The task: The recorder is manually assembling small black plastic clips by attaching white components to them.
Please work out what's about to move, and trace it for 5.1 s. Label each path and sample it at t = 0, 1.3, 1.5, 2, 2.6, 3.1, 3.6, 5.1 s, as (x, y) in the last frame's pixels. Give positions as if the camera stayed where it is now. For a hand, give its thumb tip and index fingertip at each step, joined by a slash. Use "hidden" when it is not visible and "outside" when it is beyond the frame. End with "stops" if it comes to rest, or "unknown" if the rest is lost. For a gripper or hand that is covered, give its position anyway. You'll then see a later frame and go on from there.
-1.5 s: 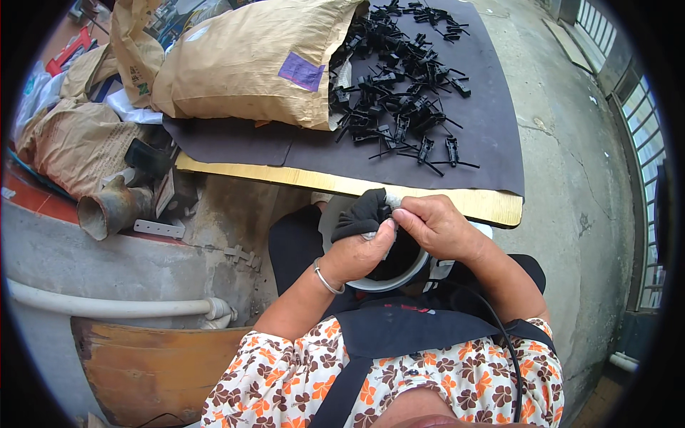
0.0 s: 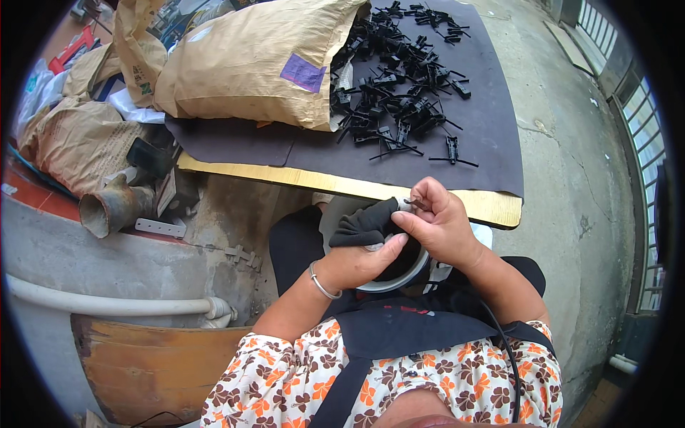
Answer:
black plastic clip with thin stems: (405, 205) (372, 202) (384, 205) (392, 218) hidden hidden hidden hidden
black plastic clip with thin stems: (452, 150) (452, 150) (452, 150) (452, 150) (452, 150) (452, 151) (390, 196) (402, 202)
left hand: (402, 234)/(411, 210) (378, 210)/(380, 179) (383, 209)/(386, 183) (393, 229)/(402, 213) (397, 236)/(402, 225) (376, 222)/(384, 211) (388, 215)/(379, 187) (404, 222)/(404, 194)
right hand: (398, 215)/(415, 203) (412, 224)/(408, 217) (411, 223)/(408, 214) (405, 218)/(417, 221) (394, 221)/(407, 230) (469, 169)/(476, 167) (419, 228)/(421, 228) (402, 205)/(416, 207)

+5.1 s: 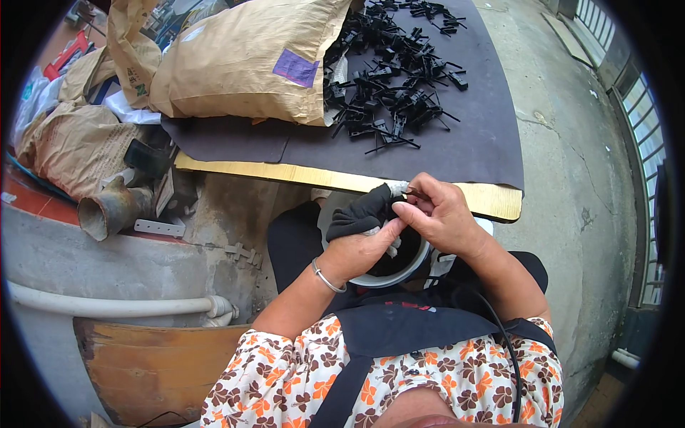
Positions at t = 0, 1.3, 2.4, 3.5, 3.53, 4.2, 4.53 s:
black plastic clip with thin stems: (400, 198) (365, 191) hidden hidden hidden hidden hidden
black plastic clip with thin stems: (398, 126) (398, 126) (398, 126) (398, 126) (398, 126) (391, 141) (374, 192)
left hand: (402, 218)/(402, 189) (371, 200)/(373, 177) (388, 219)/(394, 210) (368, 222)/(372, 207) (368, 221)/(372, 205) (354, 198)/(347, 179) (373, 203)/(374, 177)
right hand: (400, 200)/(414, 202) (404, 217)/(403, 206) (390, 212)/(402, 222) (368, 209)/(382, 221) (368, 209)/(382, 221) (416, 175)/(419, 171) (387, 213)/(394, 207)

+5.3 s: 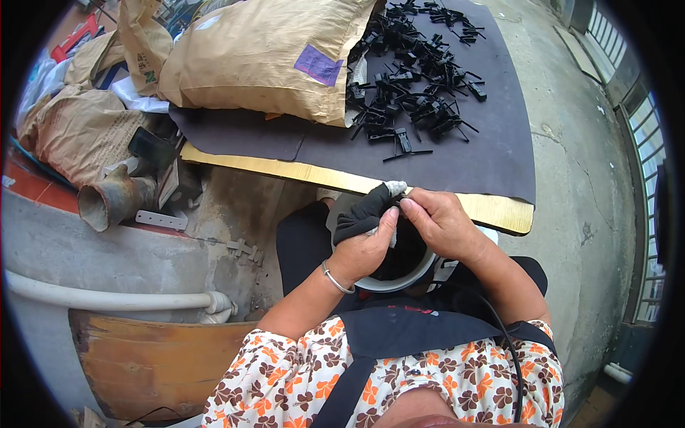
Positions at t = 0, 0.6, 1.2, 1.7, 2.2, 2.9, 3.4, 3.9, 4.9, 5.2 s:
black plastic clip with thin stems: (396, 200) (376, 201) (395, 215) (392, 214) (389, 212) hidden hidden hidden hidden hidden
black plastic clip with thin stems: (404, 142) (404, 142) (404, 142) (404, 142) (404, 142) (404, 142) (418, 150) (389, 190) (391, 203) (389, 205)
left hand: (396, 209)/(399, 189) (365, 198)/(384, 184) (395, 230)/(406, 202) (393, 225)/(398, 210) (392, 225)/(399, 207) (380, 215)/(385, 204) (377, 212)/(381, 184) (376, 192)/(384, 172) (392, 217)/(393, 189) (400, 220)/(402, 197)
right hand: (406, 202)/(410, 208) (402, 226)/(392, 213) (397, 221)/(408, 222) (401, 218)/(412, 222) (403, 213)/(411, 220) (382, 207)/(391, 220) (430, 167)/(436, 163) (402, 220)/(410, 210) (396, 208)/(402, 217) (400, 205)/(408, 221)

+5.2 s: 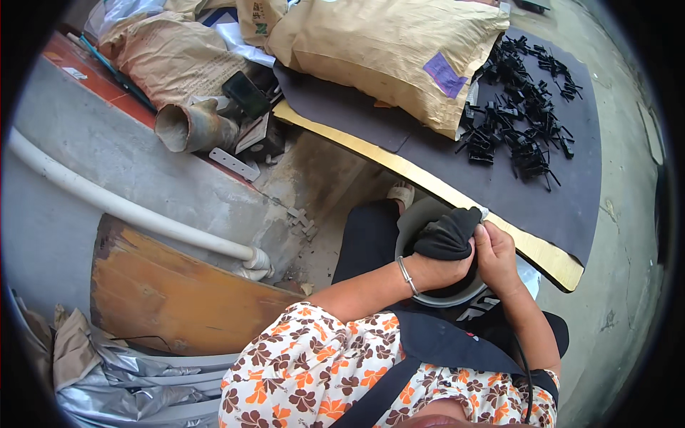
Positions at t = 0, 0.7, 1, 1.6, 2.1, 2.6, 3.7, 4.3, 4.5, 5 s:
black plastic clip with thin stems: hidden hidden hidden (533, 166) (532, 169) (489, 212) (484, 223) (475, 221) (472, 220) (467, 218)
left hand: (472, 238)/(481, 218) (466, 232)/(476, 212) (466, 237)/(479, 226) (465, 237)/(472, 225) (465, 247)/(476, 230) (486, 229)/(482, 206) (480, 235)/(489, 217) (471, 236)/(477, 216) stops
right hand: (475, 225)/(476, 243) (482, 238)/(483, 231) (473, 234)/(485, 235) (471, 231)/(477, 243) (546, 183)/(552, 184) (507, 214)/(513, 213) (488, 225)/(498, 227) (480, 226)/(481, 230) (479, 227)/(482, 231) (470, 230)/(470, 239)

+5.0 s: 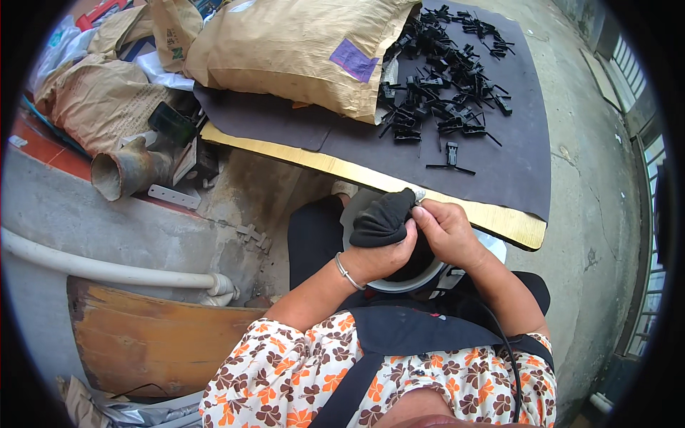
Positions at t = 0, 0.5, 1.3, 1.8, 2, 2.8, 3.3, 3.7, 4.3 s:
black plastic clip with thin stems: (452, 155) (452, 155) (452, 155) (452, 155) (452, 155) (408, 193) (419, 209) (416, 205) (412, 201)
left hand: (412, 223)/(415, 198) (401, 205)/(404, 180) (407, 225)/(417, 214) (404, 225)/(402, 204) (415, 225)/(416, 204) (413, 204)/(416, 180) (425, 221)/(425, 195) (423, 220)/(426, 202) (411, 214)/(413, 189)
right hand: (411, 214)/(415, 223) (423, 227)/(421, 220) (421, 215)/(430, 218) (404, 217)/(410, 227) (422, 214)/(430, 225) (423, 231)/(436, 213) (429, 211)/(442, 215) (425, 203)/(435, 218) (419, 205)/(423, 217)

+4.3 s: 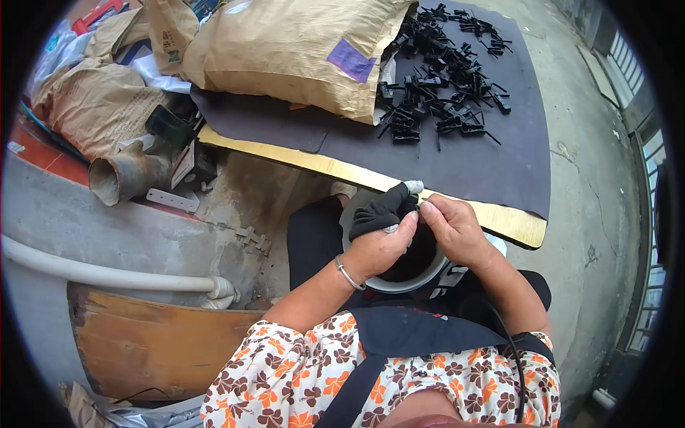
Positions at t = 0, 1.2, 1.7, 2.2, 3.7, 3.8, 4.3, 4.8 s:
black plastic clip with thin stems: (415, 201) (402, 209) (411, 215) hidden hidden hidden hidden hidden
left hand: (414, 214)/(416, 188) (406, 208)/(407, 183) (420, 223)/(421, 208) (420, 233)/(422, 218) (180, 130)/(182, 144) (178, 132)/(187, 148) (176, 132)/(187, 149) (183, 135)/(187, 150)
right hand: (422, 205)/(426, 217) (430, 216)/(430, 213) (425, 216)/(440, 226) (424, 216)/(431, 231) (500, 182)/(503, 193) stops

